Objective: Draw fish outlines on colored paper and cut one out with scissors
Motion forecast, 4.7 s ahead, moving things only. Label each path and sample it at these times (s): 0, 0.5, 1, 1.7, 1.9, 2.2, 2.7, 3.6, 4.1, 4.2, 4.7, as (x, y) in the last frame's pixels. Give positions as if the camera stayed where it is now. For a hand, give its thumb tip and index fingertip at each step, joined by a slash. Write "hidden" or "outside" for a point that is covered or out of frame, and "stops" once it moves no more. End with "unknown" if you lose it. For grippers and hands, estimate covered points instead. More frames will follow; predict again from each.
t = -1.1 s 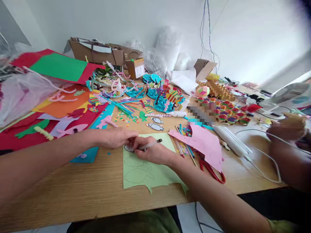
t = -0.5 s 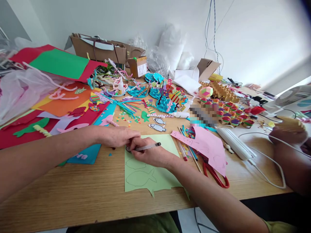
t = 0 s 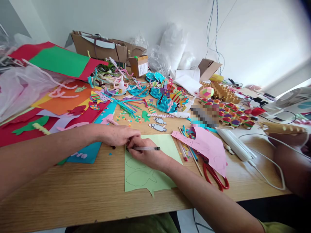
clear pen with black ends: (146, 148) (148, 147) (154, 149) (157, 151) (157, 150) (157, 148) (155, 148) (157, 146) (161, 144) stops
striped white paper fish template: (128, 148) (129, 149) (132, 149) (137, 149) (138, 149) (138, 149) (137, 148) (137, 149) (139, 148) (137, 150) (137, 150)
left hand: (126, 140)/(132, 145) (127, 141)/(131, 146) (127, 142)/(131, 150) (123, 148)/(135, 159) (124, 148)/(138, 158) (125, 150)/(138, 158) (126, 151)/(138, 159) (125, 149)/(136, 158) (125, 147)/(136, 155) (125, 147)/(138, 153) (128, 149)/(140, 153)
right hand: (132, 150)/(130, 151) (134, 150)/(132, 153) (140, 153)/(138, 155) (143, 155)/(141, 157) (144, 155)/(142, 157) (145, 154)/(142, 156) (142, 153)/(141, 154) (144, 153)/(143, 154) (149, 150)/(148, 151) stops

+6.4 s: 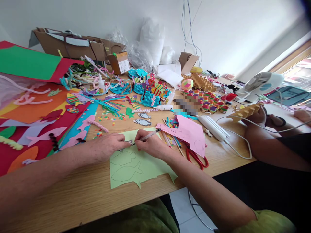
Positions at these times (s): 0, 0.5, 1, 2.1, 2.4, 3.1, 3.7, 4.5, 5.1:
clear pen with black ends: (148, 135) (148, 135) (146, 134) (147, 132) (147, 132) (146, 132) (147, 132) (142, 133) (137, 133)
left hand: (117, 147)/(131, 147) (114, 146)/(130, 146) (113, 146)/(130, 146) (115, 148)/(130, 146) (115, 148)/(130, 147) (115, 148)/(130, 147) (115, 148)/(131, 146) (111, 150)/(128, 148) (110, 152)/(126, 148)
right hand: (138, 144)/(137, 144) (138, 143)/(137, 143) (135, 142)/(135, 142) (137, 140)/(136, 139) (137, 140)/(136, 140) (136, 139)/(135, 139) (137, 139)/(136, 140) (132, 141)/(131, 141) (128, 141)/(127, 141)

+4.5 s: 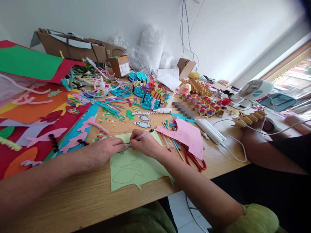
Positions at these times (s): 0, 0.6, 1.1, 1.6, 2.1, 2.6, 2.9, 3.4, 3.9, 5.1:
clear pen with black ends: (143, 135) (137, 135) (136, 135) (137, 135) (136, 135) (134, 136) (132, 138) (130, 135) (128, 135) (125, 135)
striped white paper fish template: (124, 148) (124, 147) (124, 148) (124, 147) (124, 148) (122, 148) (121, 149) (119, 149) (116, 148) (113, 148)
left hand: (111, 152)/(128, 150) (110, 154)/(127, 150) (110, 154)/(127, 149) (110, 153)/(127, 151) (111, 153)/(127, 150) (107, 158)/(125, 152) (107, 158)/(123, 153) (108, 158)/(124, 153) (107, 154)/(121, 154) (104, 157)/(119, 155)
right hand: (133, 143)/(132, 143) (129, 143)/(128, 143) (127, 143)/(126, 143) (128, 142)/(127, 142) (128, 141)/(126, 141) (126, 142)/(124, 143) (124, 144)/(122, 144) (122, 144)/(121, 144) (119, 144)/(118, 144) (116, 147)/(114, 147)

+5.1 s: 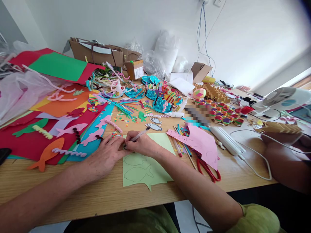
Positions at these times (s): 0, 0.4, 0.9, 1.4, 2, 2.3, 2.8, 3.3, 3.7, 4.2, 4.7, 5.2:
clear pen with black ends: (138, 135) (149, 134) (153, 151) (151, 154) (152, 152) (152, 150) (177, 155) (178, 152) (196, 179) (181, 187) (181, 178) (179, 172)
striped white paper fish template: (125, 146) (131, 146) (135, 146) (133, 145) (134, 142) (144, 133) (159, 120) (154, 123) stops
left hand: (117, 153)/(130, 154) (116, 152)/(132, 151) (119, 148)/(131, 150) (128, 146)/(130, 145) (130, 142)/(131, 145) (128, 137)/(132, 143) (154, 123)/(156, 124) (151, 119)/(148, 123) (125, 146)/(132, 147) (116, 172)/(125, 169) (121, 164)/(129, 161) (123, 161)/(133, 159)
right hand: (129, 145)/(128, 145) (137, 140)/(136, 140) (145, 148)/(140, 139) (145, 147)/(140, 140) (145, 145)/(141, 138) (146, 142)/(142, 138) (167, 137)/(163, 131) (167, 136)/(163, 132) (176, 156)/(170, 153) (171, 175)/(167, 167) (173, 172)/(168, 163) (173, 170)/(169, 162)

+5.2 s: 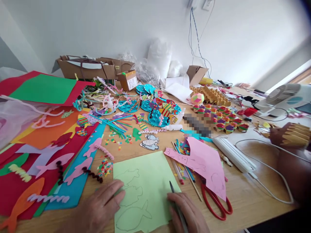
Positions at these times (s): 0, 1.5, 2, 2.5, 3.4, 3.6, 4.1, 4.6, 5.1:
clear pen with black ends: (180, 212) outside (178, 220) (159, 187) (145, 193) (145, 195) stops
right hand: (173, 206)/(167, 198) (181, 223)/(174, 213) (160, 197)/(157, 196) (144, 183)/(141, 180) (136, 186)/(129, 186) (134, 187)/(128, 186) stops

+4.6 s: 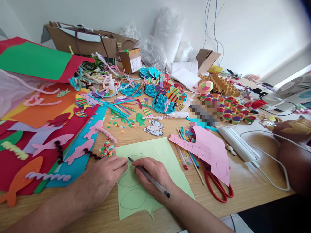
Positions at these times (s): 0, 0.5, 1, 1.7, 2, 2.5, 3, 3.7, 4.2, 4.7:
clear pen with black ends: (149, 177) (149, 177) (148, 177) (151, 177) (151, 178) (153, 175) (153, 166) (150, 170) stops
right hand: (138, 168)/(132, 167) (138, 168)/(132, 167) (138, 168)/(131, 167) (141, 167)/(134, 166) (142, 168)/(135, 167) (142, 167)/(137, 165) (138, 161)/(136, 161) (137, 163)/(134, 164) stops

